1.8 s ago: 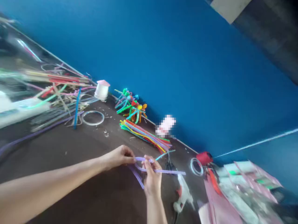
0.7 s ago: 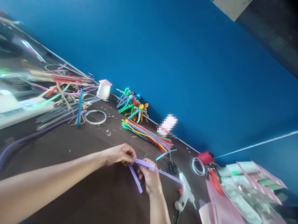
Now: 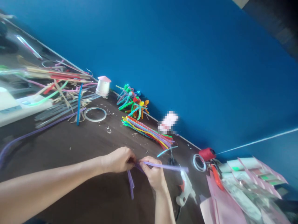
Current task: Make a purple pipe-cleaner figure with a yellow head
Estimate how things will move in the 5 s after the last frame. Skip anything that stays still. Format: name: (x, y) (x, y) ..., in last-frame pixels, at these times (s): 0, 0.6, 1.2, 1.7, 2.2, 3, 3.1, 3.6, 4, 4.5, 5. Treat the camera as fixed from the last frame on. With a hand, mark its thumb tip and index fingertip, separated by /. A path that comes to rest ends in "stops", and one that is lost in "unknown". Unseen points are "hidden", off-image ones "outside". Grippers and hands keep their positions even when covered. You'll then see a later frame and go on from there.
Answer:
purple pipe-cleaner figure with yellow head: (136, 164) (138, 154) (136, 158) (135, 168) (137, 156) (136, 157) (136, 158) (137, 162) (134, 171) (134, 163) (138, 157)
left hand: (133, 165)/(135, 167) (139, 150)/(137, 154) (135, 157)/(136, 158) (132, 169)/(133, 173) (138, 154)/(137, 157) (136, 155)/(138, 157) (136, 158)/(137, 159) (140, 162)/(136, 165) (135, 173)/(132, 177) (138, 159)/(136, 164) (140, 155)/(138, 157)
right hand: (141, 162)/(138, 163) (145, 160)/(141, 157) (145, 156)/(144, 159) (141, 162)/(141, 162) (144, 163)/(139, 162) (145, 158)/(145, 158) (145, 157)/(144, 158) (142, 159)/(141, 163) (140, 164)/(139, 167) (142, 165)/(137, 163) (146, 159)/(144, 159)

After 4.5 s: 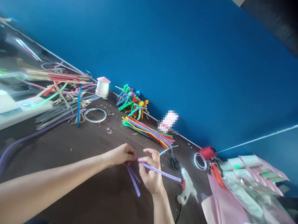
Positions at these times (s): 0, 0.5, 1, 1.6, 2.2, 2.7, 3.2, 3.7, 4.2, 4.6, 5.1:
purple pipe-cleaner figure with yellow head: (135, 163) (139, 157) (137, 163) (138, 162) (141, 157) (141, 155) (139, 154) (138, 155) (137, 158) (138, 156) (139, 156)
left hand: (138, 159)/(136, 164) (141, 154)/(139, 157) (139, 163)/(138, 167) (141, 163)/(138, 166) (138, 150)/(143, 148) (140, 157)/(141, 153) (141, 150)/(140, 152) (139, 154)/(141, 154) (137, 156)/(138, 158) (138, 154)/(137, 156) (140, 155)/(140, 158)
right hand: (143, 164)/(137, 162) (147, 159)/(145, 158) (142, 162)/(143, 161) (142, 161)/(141, 163) (149, 155)/(150, 157) (148, 156)/(149, 155) (147, 158)/(147, 153) (138, 165)/(141, 158) (135, 165)/(136, 158) (140, 159)/(141, 159) (142, 157)/(141, 160)

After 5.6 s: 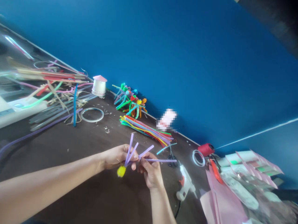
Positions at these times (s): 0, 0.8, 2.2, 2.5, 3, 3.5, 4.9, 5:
purple pipe-cleaner figure with yellow head: (135, 158) (130, 174) (132, 163) (132, 162) (131, 158) (131, 155) (131, 160) (132, 158)
left hand: (140, 158)/(137, 163) (130, 181)/(130, 186) (135, 168)/(134, 172) (136, 165)/(134, 169) (136, 162)/(133, 166) (136, 156)/(132, 159) (137, 158)/(136, 162) (138, 154)/(136, 157)
right hand: (142, 158)/(142, 158) (134, 170)/(132, 174) (136, 163)/(134, 168) (137, 163)/(136, 165) (137, 162)/(136, 162) (140, 162)/(138, 161) (143, 161)/(140, 160) (144, 160)/(141, 158)

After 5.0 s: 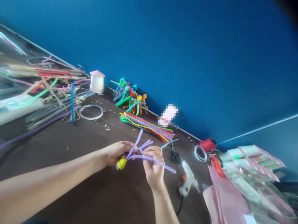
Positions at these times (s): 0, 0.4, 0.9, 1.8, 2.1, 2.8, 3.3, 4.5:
purple pipe-cleaner figure with yellow head: (133, 155) (136, 152) (132, 166) (130, 159) (130, 159) (141, 145) (145, 145) (138, 146)
left hand: (139, 151)/(137, 155) (139, 151)/(137, 154) (134, 170)/(133, 174) (134, 163)/(133, 167) (135, 160)/(135, 165) (126, 128)/(139, 145) (140, 161)/(145, 153) (141, 145)/(139, 150)
right hand: (145, 157)/(142, 155) (147, 153)/(147, 153) (140, 159)/(141, 159) (139, 161)/(136, 157) (140, 159)/(136, 159) (148, 151)/(148, 155) (150, 151)/(150, 155) (141, 152)/(139, 157)

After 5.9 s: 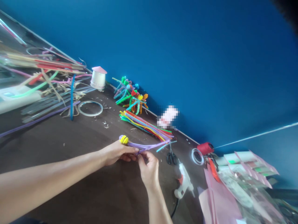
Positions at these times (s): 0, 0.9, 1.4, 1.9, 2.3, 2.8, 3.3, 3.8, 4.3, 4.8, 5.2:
left hand: (140, 150)/(138, 151) (139, 152)/(135, 154) (138, 151)/(134, 154) (138, 151)/(134, 154) (137, 152)/(134, 156) (139, 153)/(134, 155) (139, 148)/(135, 153) (139, 143)/(138, 147) (139, 145)/(140, 142) (141, 152)/(138, 151) (139, 149)/(136, 149)
right hand: (140, 154)/(136, 155) (140, 155)/(136, 154) (141, 155)/(139, 153) (141, 157)/(134, 157) (140, 154)/(138, 156) (135, 156)/(134, 157) (140, 154)/(138, 159) (147, 153)/(136, 151) (154, 161)/(148, 146) (149, 151)/(148, 150) (149, 151)/(147, 150)

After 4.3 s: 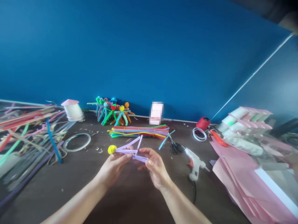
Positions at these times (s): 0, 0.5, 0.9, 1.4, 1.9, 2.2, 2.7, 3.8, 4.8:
purple pipe-cleaner figure with yellow head: (131, 153) (134, 155) (133, 155) (128, 149) (128, 149) (132, 154) (136, 158) (135, 154) (134, 156)
left hand: (132, 154)/(133, 151) (138, 159)/(138, 159) (137, 157)/(135, 158) (130, 151)/(128, 152) (128, 149)/(127, 150) (132, 157)/(132, 157) (139, 164)/(139, 166) (138, 160)/(138, 159) (138, 161)/(138, 163)
right hand: (148, 162)/(141, 150) (145, 154)/(144, 153) (145, 154)/(143, 154) (136, 170)/(129, 166) (140, 159)/(135, 158) (143, 155)/(143, 154) (144, 154)/(144, 153) (137, 164)/(137, 159) (138, 164)/(138, 159)

